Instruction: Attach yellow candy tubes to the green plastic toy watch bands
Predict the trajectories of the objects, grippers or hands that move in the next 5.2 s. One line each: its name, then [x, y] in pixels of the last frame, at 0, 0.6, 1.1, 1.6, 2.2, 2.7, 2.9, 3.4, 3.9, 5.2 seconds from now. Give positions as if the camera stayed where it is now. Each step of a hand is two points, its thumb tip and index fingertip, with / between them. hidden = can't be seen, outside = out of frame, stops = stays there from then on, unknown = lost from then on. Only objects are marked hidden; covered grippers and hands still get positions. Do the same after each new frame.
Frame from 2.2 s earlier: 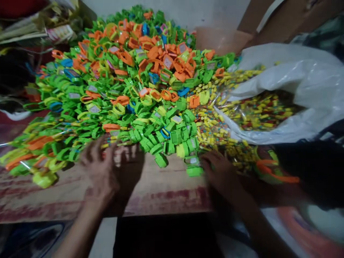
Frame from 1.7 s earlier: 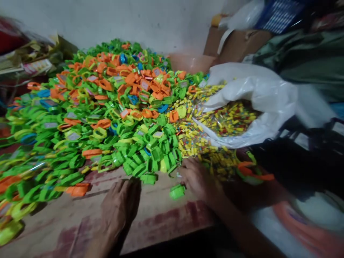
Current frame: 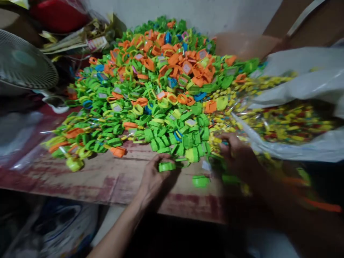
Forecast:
green toy watch band: [167, 166] [159, 186] [165, 175] [163, 193] [169, 197] [170, 201] [170, 199] [154, 191] [125, 157] [125, 157]
yellow candy tube: [225, 143] [175, 181] [176, 181] [174, 184] [179, 187] [181, 192] [177, 191] [167, 187] [136, 150] [136, 150]
green toy watch band: hidden hidden hidden hidden hidden hidden hidden [166, 153] [166, 153] [160, 167]
left hand: [174, 173]/[170, 160] [168, 189]/[163, 169] [167, 177]/[172, 172] [163, 186]/[166, 185] [169, 189]/[173, 192] [174, 191]/[175, 194] [179, 197]/[176, 201] [165, 190]/[160, 192] [162, 164]/[162, 157] [164, 169]/[167, 166]
right hand: [219, 146]/[213, 141] [168, 187]/[163, 177] [171, 184]/[165, 187] [174, 185]/[168, 185] [182, 185]/[175, 185] [183, 192]/[175, 190] [184, 196]/[174, 193] [189, 197]/[182, 179] [224, 154]/[220, 156] [247, 171]/[241, 164]

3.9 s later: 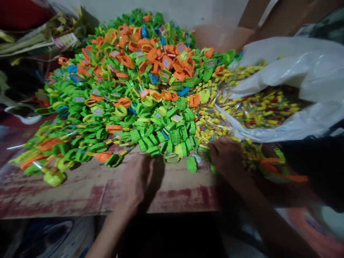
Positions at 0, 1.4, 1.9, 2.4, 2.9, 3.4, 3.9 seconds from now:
green toy watch band: [153, 151] [148, 166] [129, 168] [145, 173] [150, 179] [148, 193] [151, 192]
yellow candy tube: hidden hidden hidden hidden [173, 170] [168, 181] [170, 186]
left hand: [150, 162]/[150, 156] [152, 167]/[155, 164] [138, 170]/[140, 158] [149, 178]/[152, 169] [163, 180]/[163, 177] [162, 190]/[162, 185] [165, 190]/[165, 190]
right hand: [210, 144]/[208, 146] [233, 157]/[227, 151] unknown

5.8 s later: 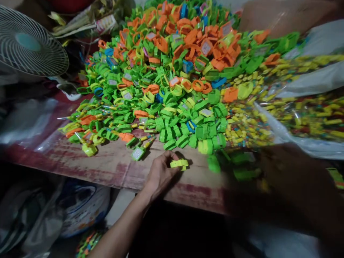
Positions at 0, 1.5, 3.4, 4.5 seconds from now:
yellow toy watch band: [179, 164] [188, 180] [116, 147] [116, 147]
yellow candy tube: hidden [198, 169] [127, 157] [127, 157]
green toy watch band: [170, 145] [170, 145] [173, 146] [175, 163]
left hand: [181, 167]/[178, 163] [186, 171]/[192, 176] [176, 154]/[170, 156] [187, 166]/[184, 161]

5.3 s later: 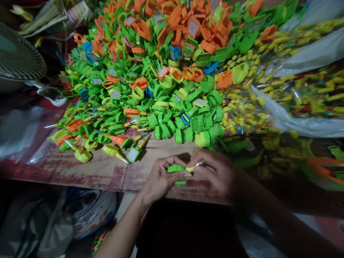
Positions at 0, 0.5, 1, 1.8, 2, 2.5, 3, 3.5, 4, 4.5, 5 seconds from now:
green toy watch band: hidden hidden hidden [169, 155] [172, 156] [181, 165] [185, 171] [188, 179] hidden hidden hidden
yellow candy tube: hidden hidden hidden [185, 148] [186, 150] [194, 155] [195, 161] [200, 165] [202, 181] hidden hidden
left hand: [195, 180]/[188, 174] [124, 136]/[118, 130] [160, 131]/[154, 136] [183, 152]/[178, 152] [186, 156]/[181, 153] [187, 163]/[186, 161] [190, 167]/[189, 166] [195, 169]/[190, 174] unknown
right hand: [194, 171]/[191, 173] [207, 155]/[201, 154] [262, 121]/[254, 124] [187, 140]/[185, 138] [191, 143]/[187, 143] [199, 153]/[194, 153] [200, 160]/[196, 160] [201, 163]/[195, 165] [204, 180]/[196, 181] [267, 124]/[256, 125] [208, 127]/[207, 130]

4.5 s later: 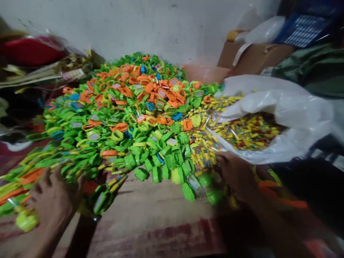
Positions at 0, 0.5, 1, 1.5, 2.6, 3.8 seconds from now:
right hand: [217, 158]/[212, 159] [178, 163]/[178, 165] [195, 157]/[195, 157] [173, 174]/[168, 175] [214, 146]/[213, 145] [145, 199]/[143, 196]

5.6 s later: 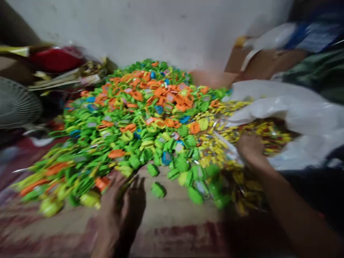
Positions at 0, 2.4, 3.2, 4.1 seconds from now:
green toy watch band: [157, 190] [153, 188] [162, 203] [170, 229]
yellow candy tube: hidden hidden [165, 190] [175, 212]

